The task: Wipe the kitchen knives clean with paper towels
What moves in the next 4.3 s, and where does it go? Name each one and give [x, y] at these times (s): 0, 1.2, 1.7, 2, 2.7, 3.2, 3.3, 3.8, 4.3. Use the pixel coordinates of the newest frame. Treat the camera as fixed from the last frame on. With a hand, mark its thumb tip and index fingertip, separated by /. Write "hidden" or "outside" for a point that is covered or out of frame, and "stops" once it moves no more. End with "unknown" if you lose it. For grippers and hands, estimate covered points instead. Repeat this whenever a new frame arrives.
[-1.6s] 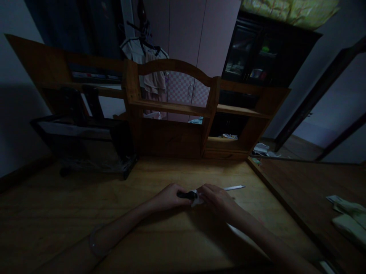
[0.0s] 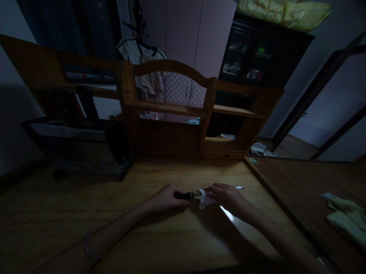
honing steel with black handle: [202, 193] [205, 195] [206, 193] [203, 194] [212, 198] [211, 194] [210, 184] [179, 162] [185, 169]
white paper towel: [206, 200] [238, 198] [251, 196] [241, 198] [200, 206] [258, 196] [261, 190] [192, 196] [185, 194]
left hand: [190, 204]/[186, 205] [189, 205]/[187, 205] [188, 205]/[186, 205] [188, 205]/[185, 205] [189, 208]/[184, 208] [189, 204]/[187, 204] [189, 199]/[186, 200] [185, 182]/[184, 194] [190, 195]/[191, 195]
right hand: [211, 195]/[205, 193] [240, 192]/[235, 192] [249, 188]/[247, 191] [241, 191]/[239, 193] [211, 201]/[206, 204] [258, 189]/[261, 194] [263, 187]/[264, 191] [203, 195]/[202, 198] [193, 192]/[189, 190]

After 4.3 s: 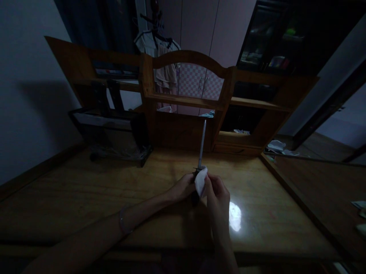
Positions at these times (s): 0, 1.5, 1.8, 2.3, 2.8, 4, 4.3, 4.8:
honing steel with black handle: [200, 159] hidden [190, 179] [193, 182] stops
white paper towel: [201, 182] [210, 201] [195, 198] [202, 207] [199, 223] [197, 202] [194, 196] [204, 219]
right hand: [209, 180]/[205, 179] [218, 204]/[210, 201] [206, 209]/[196, 198] [213, 211]/[203, 201] [216, 241]/[201, 222] [217, 217]/[199, 201] [211, 209]/[195, 193] [227, 234]/[207, 219]

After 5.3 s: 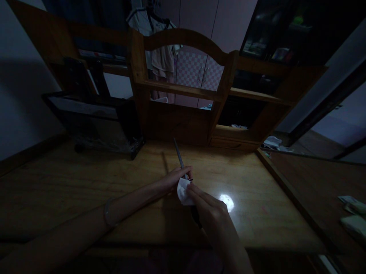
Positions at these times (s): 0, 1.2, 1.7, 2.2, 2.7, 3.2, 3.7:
white paper towel: [184, 192] [188, 205] [188, 196] [201, 206] [201, 209] [198, 214] [202, 211]
left hand: [192, 167]/[191, 178] [192, 166]/[192, 179] [192, 173]/[191, 180] [191, 174]/[193, 179] [191, 174]/[193, 179] [192, 172]/[189, 180] [196, 174]/[194, 181]
right hand: [202, 206]/[185, 191] [209, 215]/[189, 201] [206, 209]/[188, 193] [214, 210]/[204, 200] [208, 206]/[201, 201] [196, 215]/[196, 200] [201, 214]/[199, 205]

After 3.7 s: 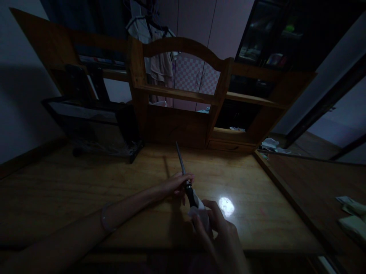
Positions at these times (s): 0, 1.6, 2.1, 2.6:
white paper towel: [200, 213] [184, 205] [183, 213] [184, 206]
right hand: [198, 216]/[197, 207] [198, 219]/[188, 201] [200, 230]/[185, 208] [199, 217]/[185, 199]

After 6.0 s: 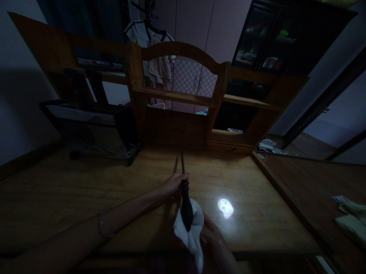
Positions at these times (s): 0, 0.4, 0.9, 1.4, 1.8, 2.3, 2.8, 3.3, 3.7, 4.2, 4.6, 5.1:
white paper towel: [191, 232] [194, 234] [194, 234] [197, 233] [197, 234] [192, 236] [195, 237] [194, 239] [193, 242] [200, 238] [204, 217] [200, 217]
right hand: [193, 225]/[188, 212] [198, 221]/[192, 211] [199, 219]/[192, 211] [204, 214]/[203, 218] [203, 214]/[203, 219] [197, 218]/[197, 219] [198, 227]/[197, 223] [202, 228]/[201, 224] [199, 229]/[198, 227] [204, 224]/[207, 222] [213, 211]/[213, 212] [209, 211]/[205, 213]

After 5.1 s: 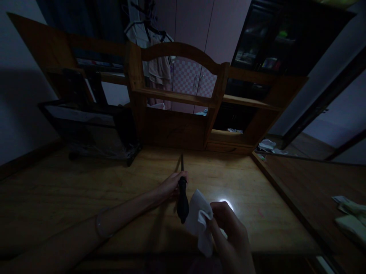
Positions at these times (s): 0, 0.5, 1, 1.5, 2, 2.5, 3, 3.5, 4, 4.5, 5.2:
honing steel with black handle: [182, 183] [184, 185] [184, 187] [183, 186] [186, 189] [187, 184] [187, 188] [188, 190] [189, 191] [190, 191] [187, 193]
white paper towel: [200, 218] [199, 218] [179, 213] [183, 236] [203, 227] [189, 197] [190, 201] [191, 205] [184, 207] [190, 206] [210, 190]
left hand: [187, 173]/[186, 182] [189, 173]/[187, 184] [189, 173]/[187, 184] [189, 172]/[186, 183] [193, 178]/[191, 192] [193, 176]/[200, 172] [194, 180]/[201, 177] [197, 185]/[205, 184] [198, 188]/[205, 193] [200, 191]/[206, 194] [195, 179]/[200, 182]
right hand: [209, 212]/[205, 214] [205, 212]/[201, 213] [190, 224]/[184, 208] [193, 250]/[185, 231] [213, 228]/[209, 227] [197, 204]/[193, 191] [199, 202]/[192, 196] [200, 203]/[191, 198] [195, 207]/[186, 203] [201, 205]/[192, 202] [218, 194]/[213, 190]

